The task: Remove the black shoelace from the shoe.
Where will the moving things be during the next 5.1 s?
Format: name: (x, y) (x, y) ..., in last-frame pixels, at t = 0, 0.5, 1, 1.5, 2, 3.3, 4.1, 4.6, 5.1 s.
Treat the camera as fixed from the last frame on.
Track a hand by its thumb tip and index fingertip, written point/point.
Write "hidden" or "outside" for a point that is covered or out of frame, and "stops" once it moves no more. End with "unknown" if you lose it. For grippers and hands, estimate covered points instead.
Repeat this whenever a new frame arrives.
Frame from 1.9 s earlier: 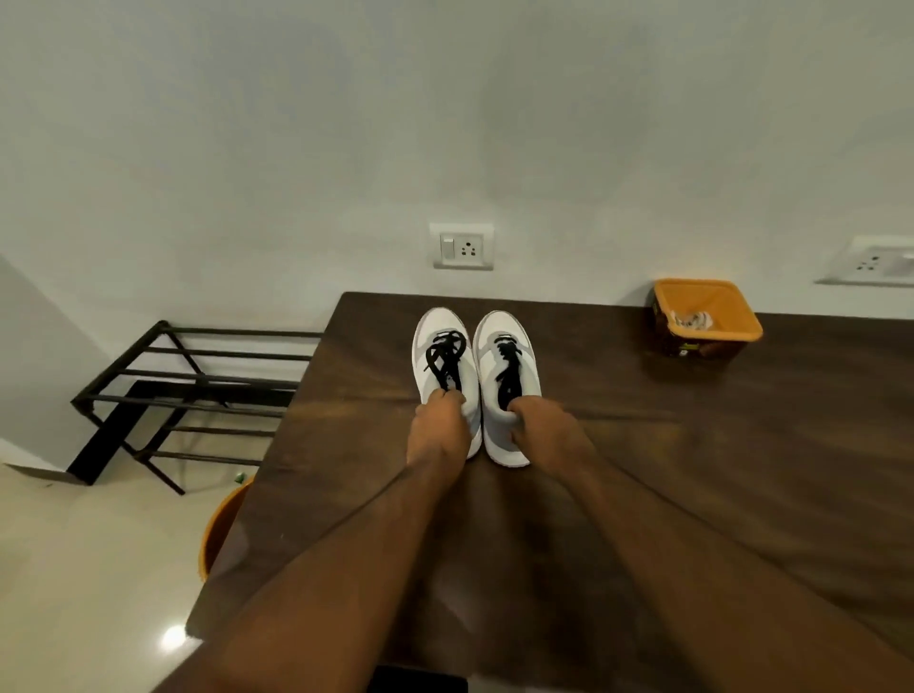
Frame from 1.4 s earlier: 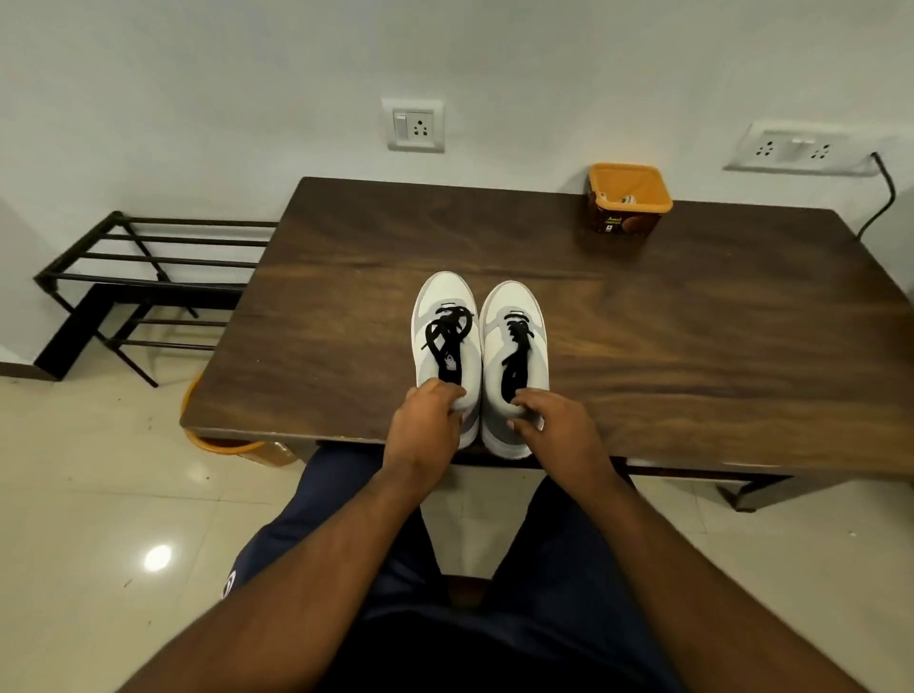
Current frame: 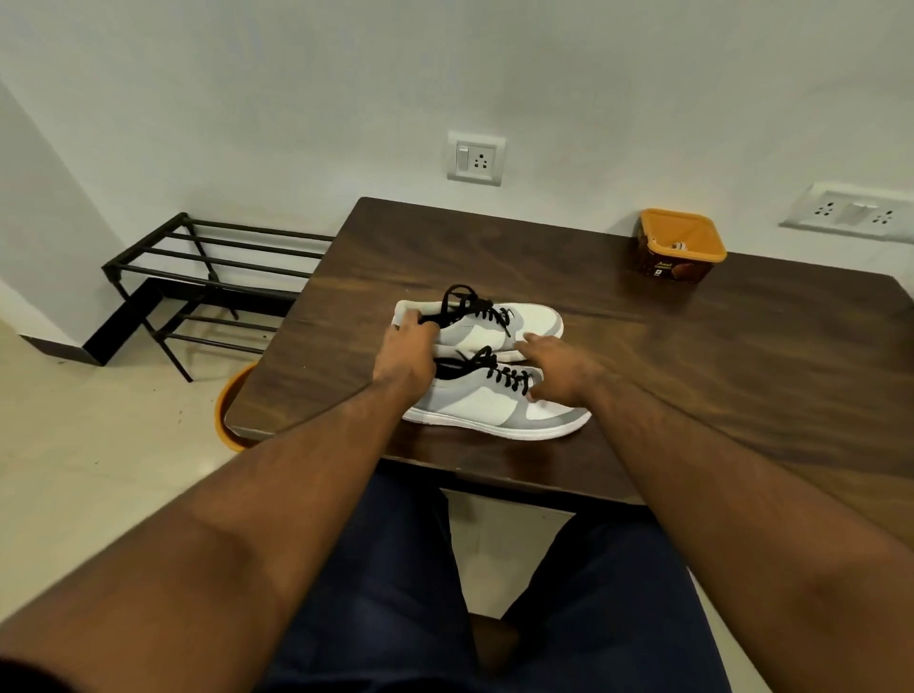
white and grey sneaker: (478, 327) (474, 317) (534, 377) (535, 441) stops
white and grey sneaker: (493, 400) (487, 377) (472, 379) (465, 388) stops
black shoelace: (474, 307) (491, 303) (540, 357) (539, 409) (536, 412) (542, 403) (540, 416) stops
left hand: (419, 349)/(434, 333) (476, 337)/(404, 326) (497, 382)/(445, 334) (526, 437)/(517, 432) (519, 468)/(516, 475) (436, 354)/(448, 362) (547, 412)/(536, 386) (538, 397)/(529, 384) (541, 400)/(532, 387)
right hand: (528, 392)/(516, 337) (515, 352)/(529, 303) (514, 423)/(552, 402) (538, 457)/(560, 424) (544, 437)/(550, 407) (674, 309)/(680, 296) (539, 384)/(551, 401) (643, 256)/(647, 266) (551, 391)/(542, 381)

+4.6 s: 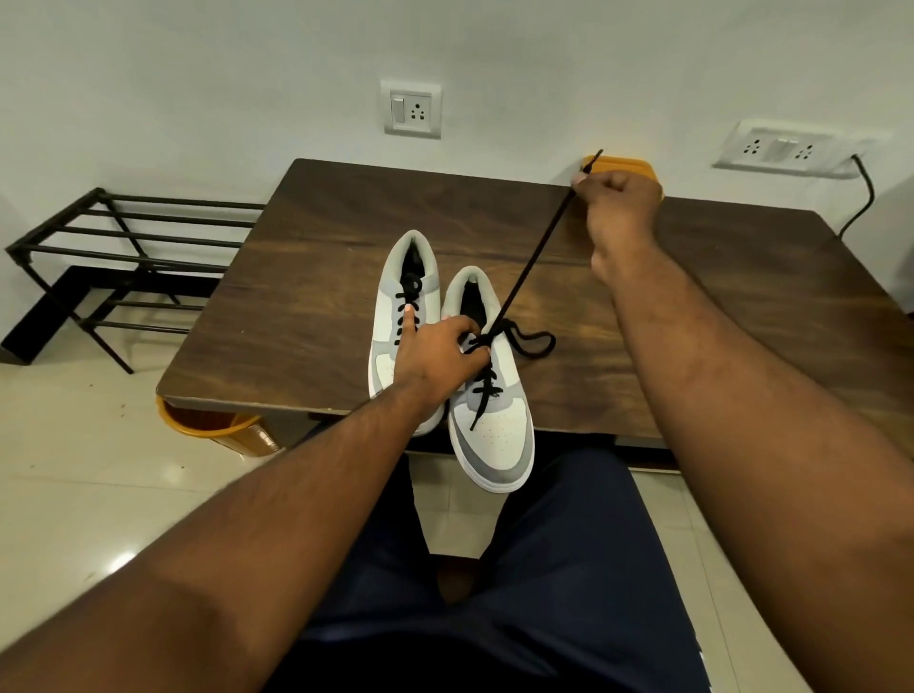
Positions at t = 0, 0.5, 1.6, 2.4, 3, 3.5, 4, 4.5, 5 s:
left hand: (482, 333)/(473, 323) (486, 336)/(477, 326) (485, 341)/(478, 327) (498, 343)/(481, 333) (297, 312)/(295, 304) (451, 333)/(455, 317) (416, 289)/(422, 290) (416, 308)/(412, 337) (476, 335)/(480, 340)
right hand: (573, 178)/(576, 186) (495, 328)/(486, 319) (538, 264)/(534, 264) (507, 334)/(494, 314) (498, 359)/(499, 347) (506, 328)/(498, 318) (533, 320)/(511, 304) (499, 328)/(489, 320) (490, 338)/(489, 339)

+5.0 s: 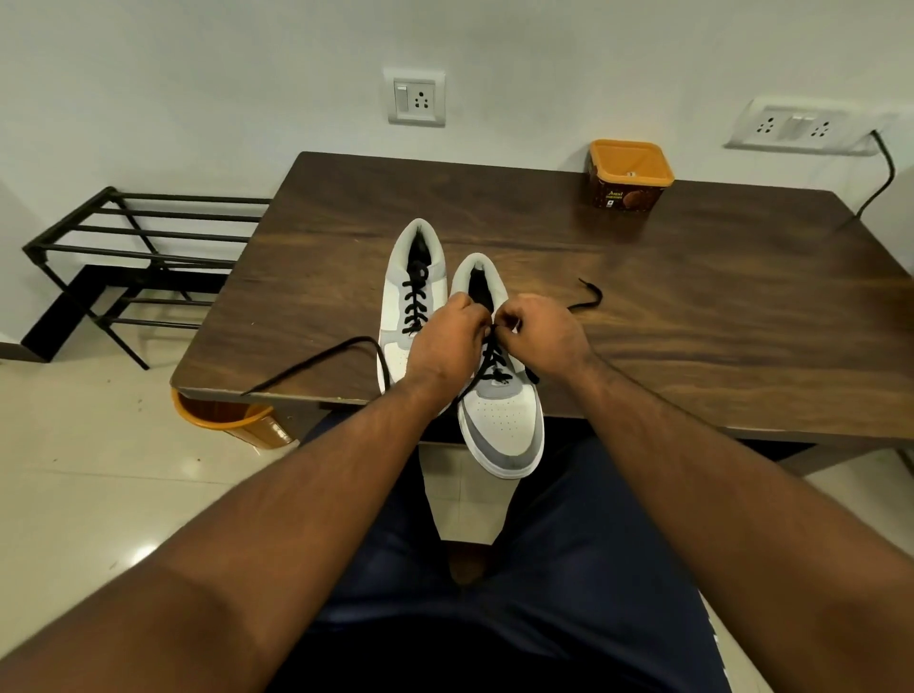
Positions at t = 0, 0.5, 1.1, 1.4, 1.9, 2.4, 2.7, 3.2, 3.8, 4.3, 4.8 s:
white and grey sneaker: (496, 366) (494, 378) (493, 379) (490, 382) (490, 385) (490, 385) (489, 384) (494, 381) (482, 378) stops
black shoelace: (494, 350) (495, 351) (491, 352) (491, 347) (494, 343) (491, 358) (491, 368) (494, 364) (482, 360) stops
left hand: (483, 321)/(487, 326) (473, 327)/(478, 326) (466, 321)/(473, 328) (497, 333)/(483, 314) (377, 273)/(372, 257) (351, 282)/(329, 244) (500, 357)/(483, 321) (494, 355)/(461, 329) (467, 354)/(469, 306) (480, 364)/(460, 318) (482, 367)/(460, 317)
right hand: (497, 324)/(497, 326) (510, 328)/(508, 327) (510, 318)/(503, 320) (549, 311)/(551, 284) (657, 267)/(662, 248) (583, 303)/(581, 287) (497, 334)/(486, 323) (491, 343)/(496, 335) (476, 341)/(469, 341) (494, 351)/(487, 349) (496, 343)/(491, 341)

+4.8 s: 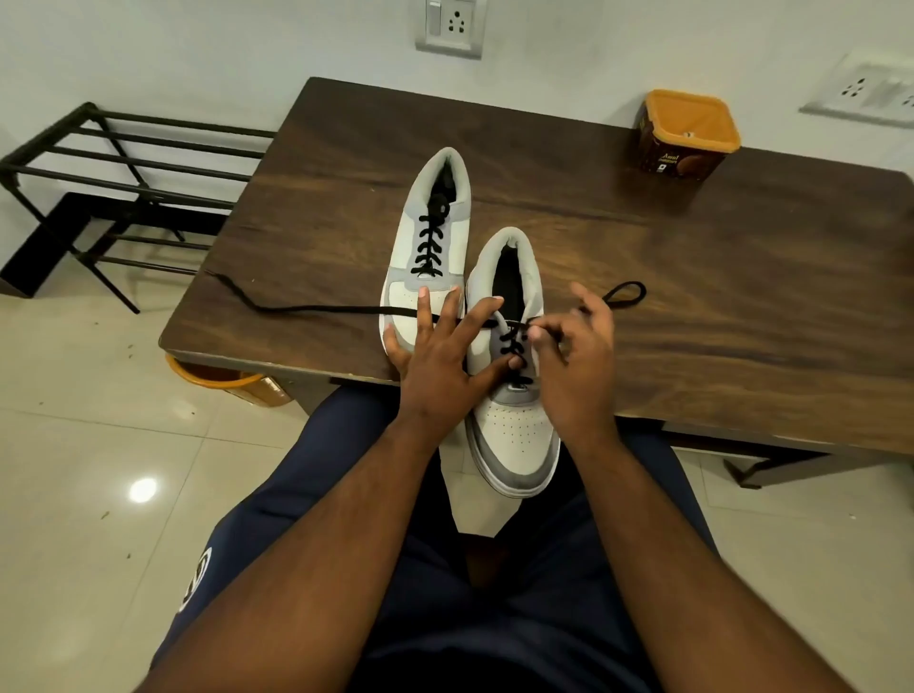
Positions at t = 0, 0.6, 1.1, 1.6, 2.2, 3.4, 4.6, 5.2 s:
white and grey sneaker: (510, 363) (509, 365) (510, 367) (509, 367) (508, 364) (506, 338) stops
black shoelace: (516, 343) (518, 346) (516, 346) (512, 353) (511, 342) (521, 310) (538, 312) (522, 319)
left hand: (518, 355)/(496, 295) (512, 362)/(491, 299) (511, 363)/(490, 302) (511, 364)/(487, 300) (511, 360)/(495, 297) (513, 323)/(497, 270) (527, 284)/(522, 284) (514, 259)/(501, 256)
right hand: (538, 329)/(532, 327) (567, 335)/(568, 331) (567, 323)/(563, 326) (509, 328)/(507, 328) (521, 334)/(506, 306) (573, 274)/(566, 269) (512, 319)/(521, 288) (508, 319)/(525, 293)

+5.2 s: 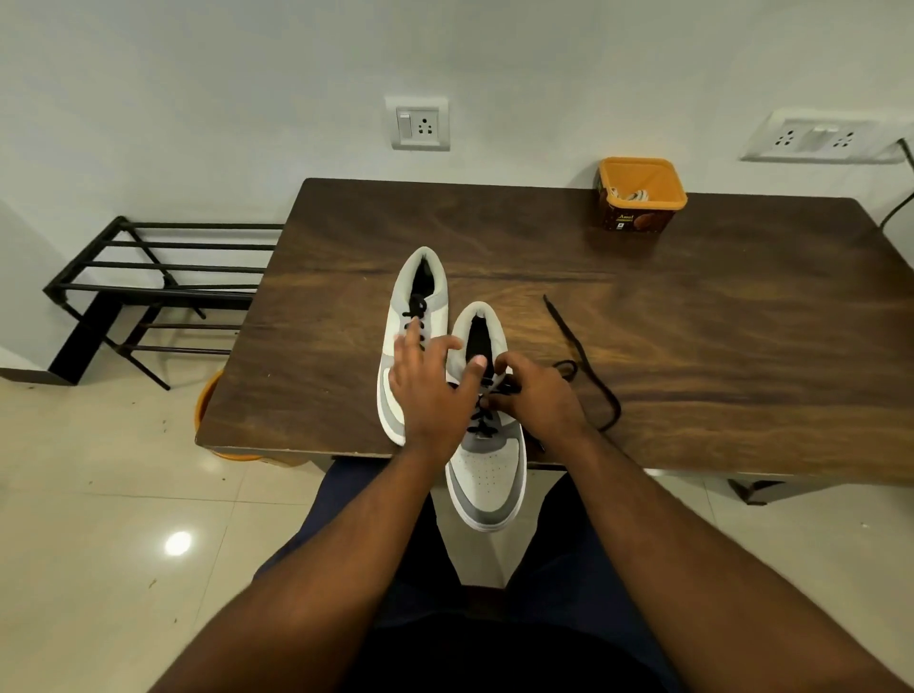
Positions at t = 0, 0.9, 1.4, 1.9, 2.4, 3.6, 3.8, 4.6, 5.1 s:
black shoelace: (494, 397) (494, 400) (474, 396) (479, 402) (485, 404) (491, 404) (490, 402) (484, 403) (482, 401)
left hand: (479, 355)/(469, 352) (491, 374)/(487, 382) (339, 332)/(324, 310) (432, 340)/(441, 342) (489, 415)/(483, 361) (481, 394)/(492, 388) (466, 388)/(482, 359) (469, 400)/(461, 378) (467, 399)/(461, 378)
right hand: (482, 399)/(495, 375) (483, 397)/(493, 377) (482, 404)/(498, 378) (483, 402)/(498, 379) (488, 393)/(481, 370) (501, 379)/(495, 372) (497, 377)/(490, 371) (477, 386)/(474, 380) (476, 381)/(471, 372)

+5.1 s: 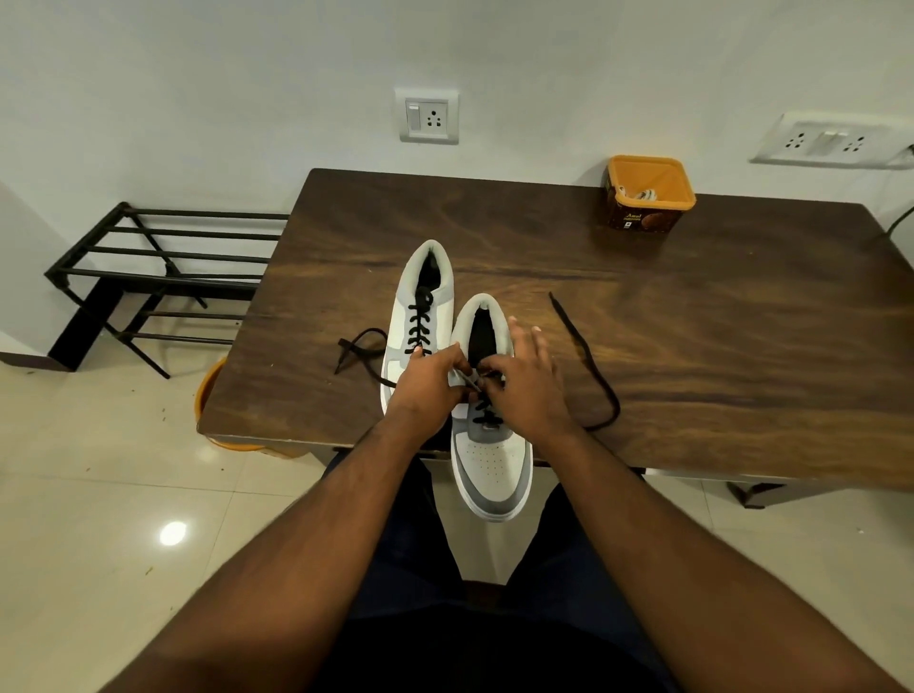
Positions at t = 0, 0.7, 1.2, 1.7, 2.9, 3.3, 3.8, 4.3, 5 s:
black shoelace: (487, 396) (486, 400) (503, 393) (506, 391) (520, 395) (545, 384) (550, 382) (544, 382) (536, 376)
left hand: (472, 394)/(466, 372) (471, 390)/(463, 371) (475, 392)/(468, 375) (472, 389)/(462, 371) (483, 373)/(492, 370) (491, 374)/(489, 371) (487, 378)/(495, 381) (500, 370)/(490, 381) (486, 359)/(499, 361)
right hand: (481, 375)/(476, 366) (485, 382)/(475, 377) (523, 348)/(518, 322) (585, 308)/(580, 310) (548, 348)/(552, 323) (493, 400)/(496, 350) (484, 409)/(500, 368) stops

